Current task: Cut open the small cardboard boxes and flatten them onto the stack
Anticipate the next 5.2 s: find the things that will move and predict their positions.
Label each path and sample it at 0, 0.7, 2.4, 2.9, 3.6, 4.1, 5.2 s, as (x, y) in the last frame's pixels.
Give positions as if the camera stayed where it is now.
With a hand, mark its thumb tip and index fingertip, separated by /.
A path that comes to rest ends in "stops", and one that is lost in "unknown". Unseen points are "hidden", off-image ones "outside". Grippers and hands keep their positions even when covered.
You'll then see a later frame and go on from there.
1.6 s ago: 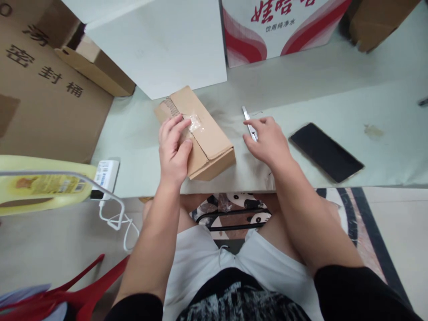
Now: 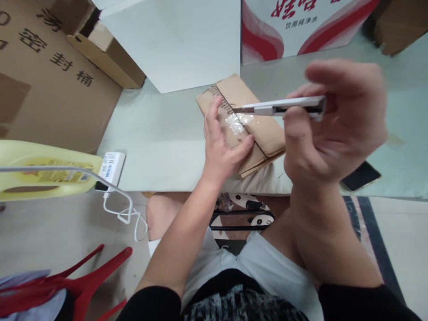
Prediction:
small brown cardboard box: (245, 125) (244, 126) (250, 126) (223, 143) (197, 158) (209, 144) (209, 182)
silver utility knife: (281, 107) (277, 120) (320, 132) (299, 104) (278, 132) stops
left hand: (256, 140)/(224, 97) (243, 136)/(232, 104) (243, 135)/(235, 106) unknown
right hand: (295, 107)/(293, 72) (285, 106)/(277, 104) (374, 96)/(363, 101) (271, 121)/(270, 132) (247, 167)/(234, 159) (237, 169)/(231, 121) (258, 175)/(237, 154)

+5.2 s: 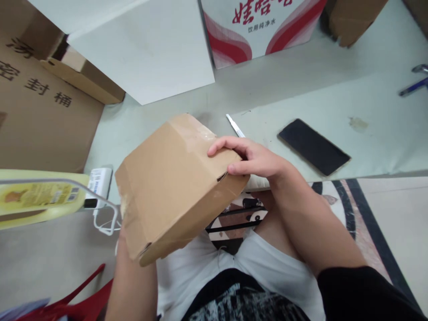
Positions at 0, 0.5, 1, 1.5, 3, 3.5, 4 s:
small brown cardboard box: (179, 187) (196, 203) (194, 197) (193, 193) (204, 216) (198, 198) (193, 184)
right hand: (223, 175)/(208, 157) (254, 168)/(209, 164) (243, 185)/(228, 190) (233, 182)/(231, 192) (216, 174)/(208, 171) unknown

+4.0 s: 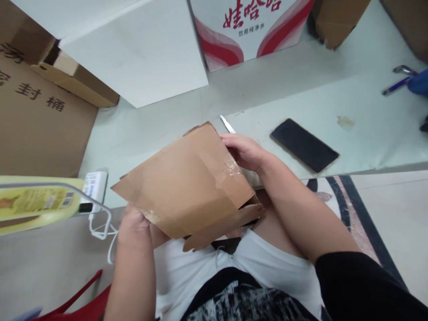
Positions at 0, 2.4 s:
small brown cardboard box: (189, 185) (217, 66)
left hand: (152, 181)/(149, 180) (191, 160)/(186, 148)
right hand: (214, 143)/(209, 147) (226, 125)/(232, 121)

